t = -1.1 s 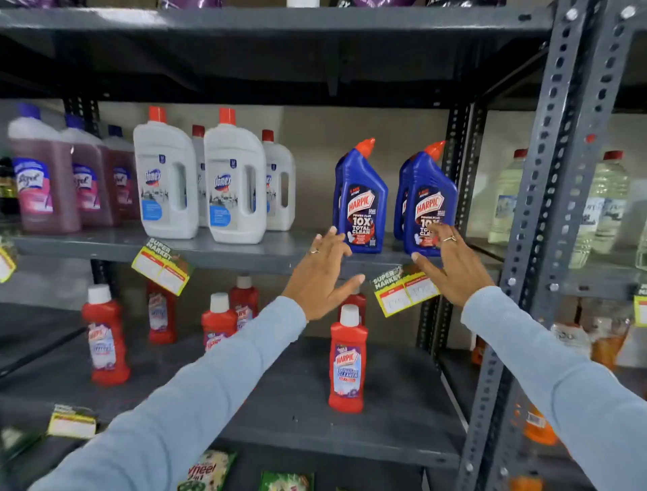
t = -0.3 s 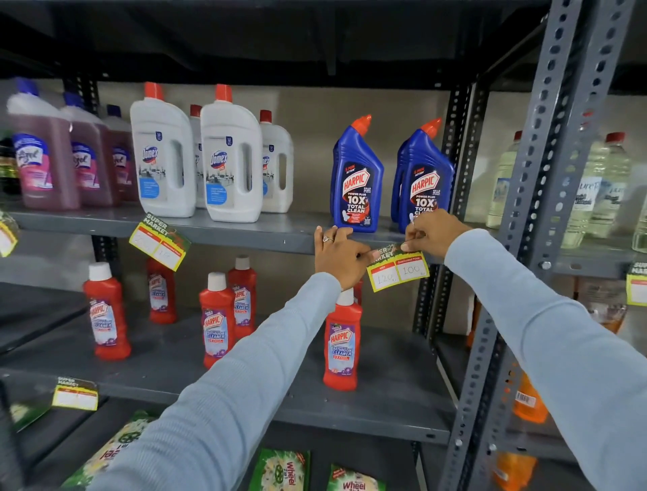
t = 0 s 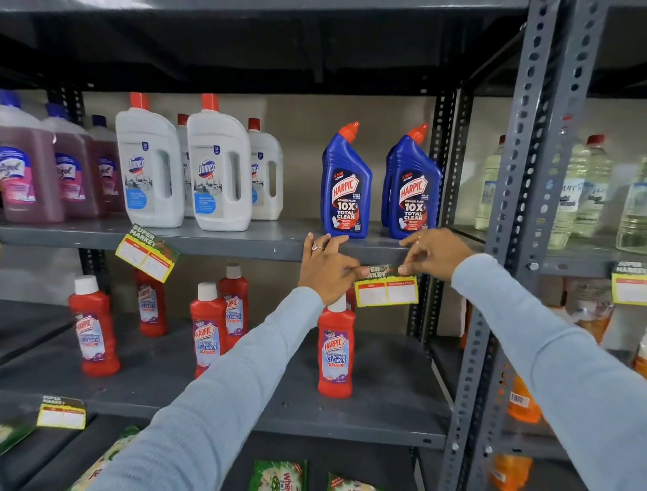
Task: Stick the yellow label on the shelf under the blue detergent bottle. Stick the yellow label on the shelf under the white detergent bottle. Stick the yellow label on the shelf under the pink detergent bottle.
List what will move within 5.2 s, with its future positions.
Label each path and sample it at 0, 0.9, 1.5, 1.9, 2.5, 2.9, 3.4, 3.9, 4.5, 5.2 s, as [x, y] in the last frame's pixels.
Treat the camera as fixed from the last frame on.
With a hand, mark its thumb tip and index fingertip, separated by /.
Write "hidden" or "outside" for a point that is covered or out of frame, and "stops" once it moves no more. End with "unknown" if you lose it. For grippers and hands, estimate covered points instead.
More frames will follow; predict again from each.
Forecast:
yellow supermarket price label: [386, 286] [378, 272] [380, 271] [380, 271] [380, 271] [380, 271] [380, 271] [380, 271] hidden hidden
yellow supermarket price label: [147, 253] [147, 253] [147, 253] [147, 253] [130, 254] [138, 276] [150, 256] [155, 256] [163, 257] [163, 257]
left hand: [365, 266]/[361, 265] [364, 248]/[351, 245] [323, 248]/[306, 257] [175, 218]/[175, 208] [131, 224]/[131, 229] [122, 254]/[126, 256] [135, 244]/[121, 245] [131, 242]/[110, 233] outside/[2, 209] outside
right hand: [399, 272]/[401, 266] [393, 248]/[408, 243] [419, 250]/[430, 247] [235, 262]/[253, 259] [154, 246]/[179, 251] [159, 264]/[176, 258] [161, 239]/[187, 241] [165, 240]/[190, 230] [14, 249]/[49, 250] outside/[2, 238]

